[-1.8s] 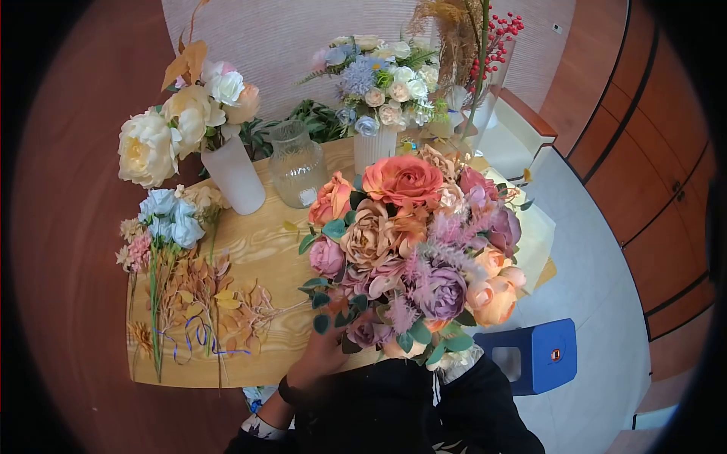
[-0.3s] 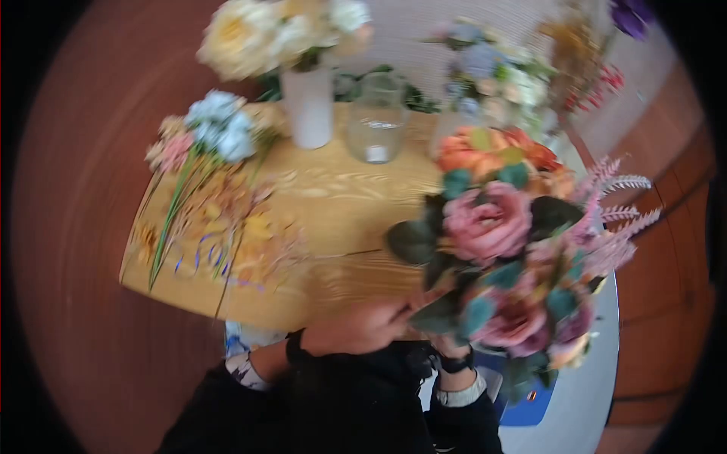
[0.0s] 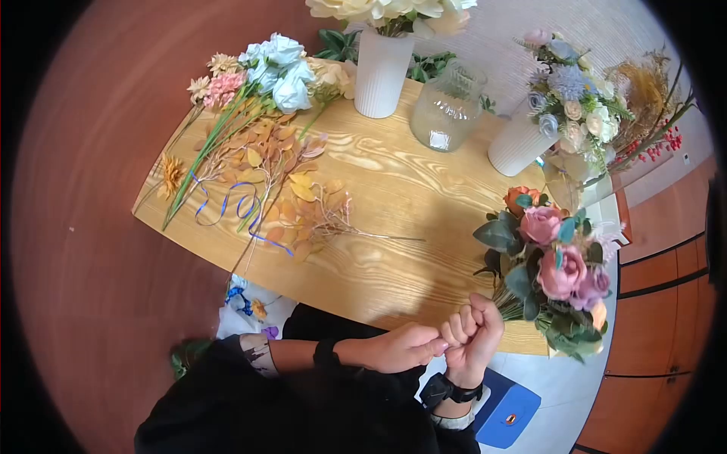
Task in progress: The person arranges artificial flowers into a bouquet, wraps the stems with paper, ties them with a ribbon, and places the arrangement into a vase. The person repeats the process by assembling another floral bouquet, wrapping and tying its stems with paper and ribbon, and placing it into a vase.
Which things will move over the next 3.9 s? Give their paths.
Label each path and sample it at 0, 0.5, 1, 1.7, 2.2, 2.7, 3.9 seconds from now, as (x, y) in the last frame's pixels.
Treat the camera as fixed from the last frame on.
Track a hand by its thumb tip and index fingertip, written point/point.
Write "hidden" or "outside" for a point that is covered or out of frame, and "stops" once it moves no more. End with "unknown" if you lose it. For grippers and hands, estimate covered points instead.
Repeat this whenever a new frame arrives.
pink and orange artificial flower bouquet: (545, 272) (552, 266) (549, 246) (521, 236) (520, 266) (537, 256) (521, 256)
left hand: (446, 345)/(433, 355) (453, 334)/(439, 355) (451, 329)/(438, 344) (450, 325)/(441, 343) (443, 339)/(456, 321) (434, 337)/(446, 308) (230, 206)/(238, 194)
right hand: (481, 295)/(484, 325) (515, 317)/(493, 290) (490, 316)/(471, 286) (496, 297)/(470, 292) (468, 314)/(459, 319) (492, 304)/(471, 296) (494, 314)/(471, 314)

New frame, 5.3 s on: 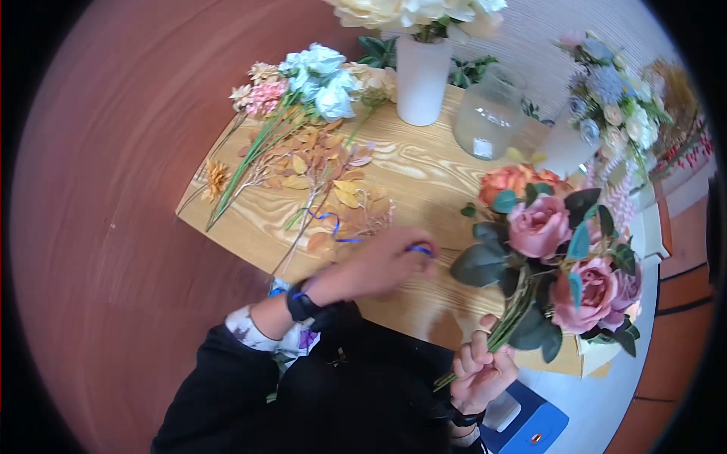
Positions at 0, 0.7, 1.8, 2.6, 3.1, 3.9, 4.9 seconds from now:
pink and orange artificial flower bouquet: (545, 261) (578, 268) (553, 260) (491, 241) (482, 234) (471, 242) (471, 228)
thin blue ribbon: (369, 241) (484, 318) (476, 297) hidden hidden hidden hidden
left hand: (420, 258)/(431, 253) (439, 321)/(447, 328) (451, 246)/(456, 252) (487, 319)/(488, 309) (488, 304)/(485, 296) (448, 300)/(452, 297) (454, 297)/(456, 289)
right hand: (506, 338)/(488, 319) (538, 331)/(527, 316) (534, 319)/(514, 320) (487, 321)/(462, 327) (470, 328)/(450, 328) (464, 324)/(456, 314) (450, 318)/(459, 301)

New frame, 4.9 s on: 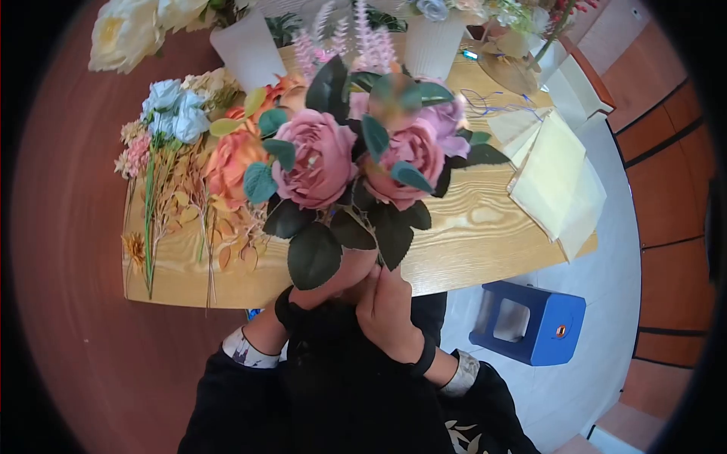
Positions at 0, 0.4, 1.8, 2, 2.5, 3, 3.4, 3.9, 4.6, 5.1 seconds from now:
pink and orange artificial flower bouquet: (346, 170) (371, 178) (387, 165) (390, 163) (399, 162) (402, 169) (400, 174) (425, 179) (362, 175) (406, 165)
thin blue ribbon: hidden hidden (416, 265) (417, 270) (403, 271) (414, 281) (408, 281) (369, 278) (412, 255) (434, 268)
left hand: (369, 247)/(368, 238) (371, 269)/(374, 242) (352, 244)/(371, 230) (375, 273)/(385, 246) (390, 271)/(392, 268) (390, 268)/(383, 271) (365, 275)/(368, 272) (325, 295)/(327, 295) (503, 291)/(494, 270) (365, 237)/(373, 239)
right hand: (367, 273)/(368, 251) (365, 275)/(358, 263) (406, 270)/(374, 265) (409, 271)/(389, 239) (403, 268)/(389, 236) (398, 272)/(387, 243) (391, 275)/(387, 256) (401, 276)/(395, 259) (374, 288)/(370, 272) (411, 263)/(387, 287)

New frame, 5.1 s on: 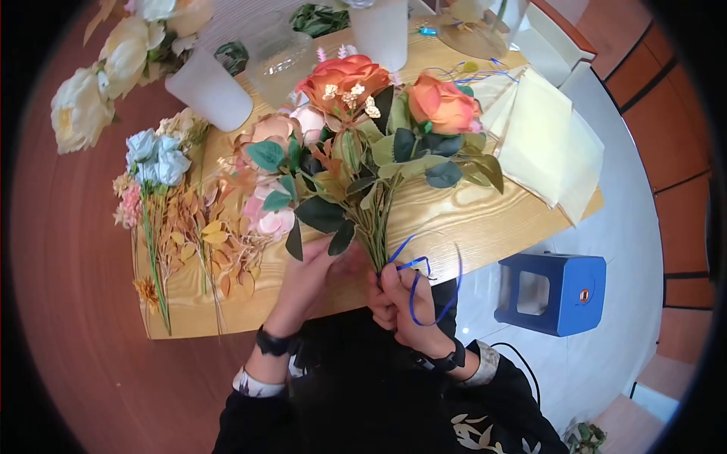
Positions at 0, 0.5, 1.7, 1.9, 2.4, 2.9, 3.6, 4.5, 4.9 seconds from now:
pink and orange artificial flower bouquet: (363, 165) (334, 179) (342, 221) (344, 204) (340, 177) (361, 188) (378, 174) (366, 175) (331, 203)
thin blue ribbon: (415, 264) (400, 272) (463, 251) (378, 274) (389, 274) (363, 323) (376, 315) (420, 253) (406, 298)
left hand: (341, 245)/(352, 244) (380, 231)/(391, 240) (441, 322)/(445, 304) (454, 283)/(457, 259) (373, 266)/(383, 257) (347, 238)/(375, 231) (333, 332)/(350, 337) (371, 359)/(389, 348) (349, 283)/(357, 263)
right hand: (388, 264)/(370, 291) (373, 285)/(360, 313) (381, 271)/(371, 285) (377, 270)/(368, 286) (385, 280)/(378, 310) (400, 287)/(385, 316) (390, 269)/(381, 281) (390, 277)/(377, 288) (377, 300)/(363, 322)

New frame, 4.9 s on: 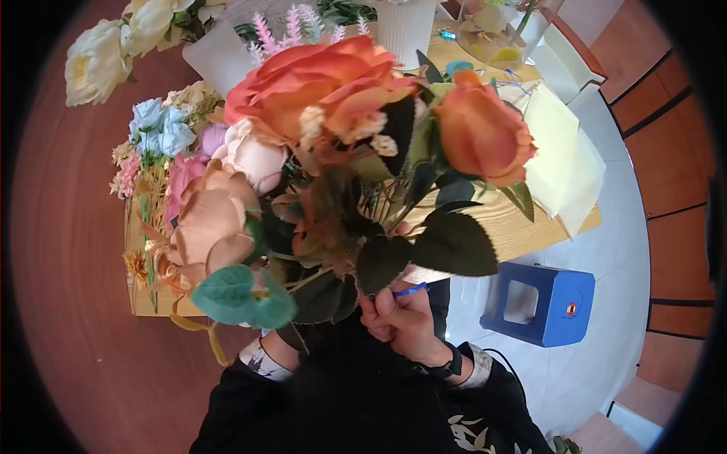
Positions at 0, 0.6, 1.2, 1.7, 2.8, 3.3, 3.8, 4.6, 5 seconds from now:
pink and orange artificial flower bouquet: (346, 187) (397, 170) (324, 195) (403, 160) (397, 159) (349, 184) (349, 182) (382, 161) (354, 189)
thin blue ribbon: (409, 291) (422, 275) (434, 259) (442, 246) (417, 266) (464, 254) (415, 277) (409, 267) (468, 253)
left hand: (351, 272)/(361, 252) (333, 249)/(338, 250) (448, 264)/(451, 266) (362, 317)/(378, 314) (375, 264)/(381, 275) (432, 271)/(436, 264) (382, 270)/(393, 259) (386, 292)/(386, 296) (430, 269)/(436, 257)
right hand: (385, 289)/(366, 311) (407, 269)/(386, 272) (351, 298)/(349, 274) (411, 264)/(401, 282) (405, 262)/(392, 270) (381, 272)/(375, 279) (394, 284)/(382, 304) (398, 261)/(384, 265) (378, 285)/(378, 276)

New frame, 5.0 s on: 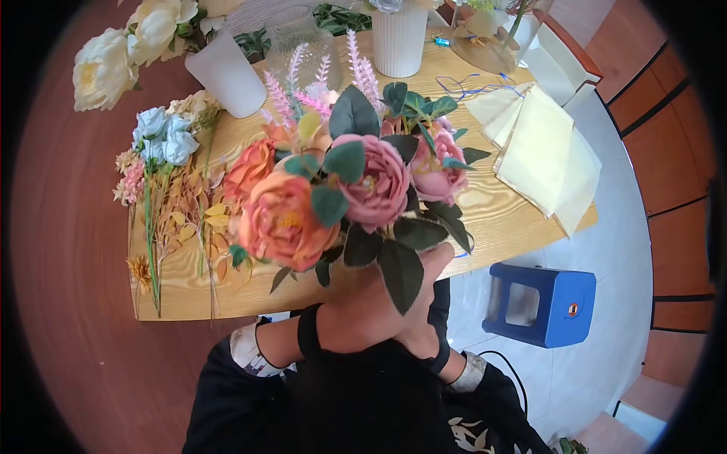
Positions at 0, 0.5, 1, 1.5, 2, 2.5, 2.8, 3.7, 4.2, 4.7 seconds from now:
pink and orange artificial flower bouquet: (352, 193) (355, 174) (373, 155) (348, 163) (335, 176) (334, 186) (332, 184) (332, 172) (326, 166) (328, 166)
thin blue ribbon: (463, 252) (401, 273) (383, 253) (355, 262) (358, 261) (347, 269) (347, 263) (350, 245) (333, 231) (334, 238)
left hand: (427, 268)/(433, 256) (373, 258)/(392, 258) (361, 250)/(367, 250) (356, 255)/(359, 250) (351, 263)/(350, 256) (351, 272)/(353, 273) (353, 271)/(354, 269) (346, 254)/(343, 253) (337, 250)/(332, 246) (328, 264)/(330, 249)
right hand: (376, 285)/(377, 277) (398, 261)/(377, 287) (394, 242)/(375, 268) (362, 250)/(357, 268) (364, 272)/(362, 269) (345, 265)/(342, 264) (346, 258)/(343, 249) (358, 260)/(352, 240) (343, 250)/(340, 247) (346, 252)/(346, 255)

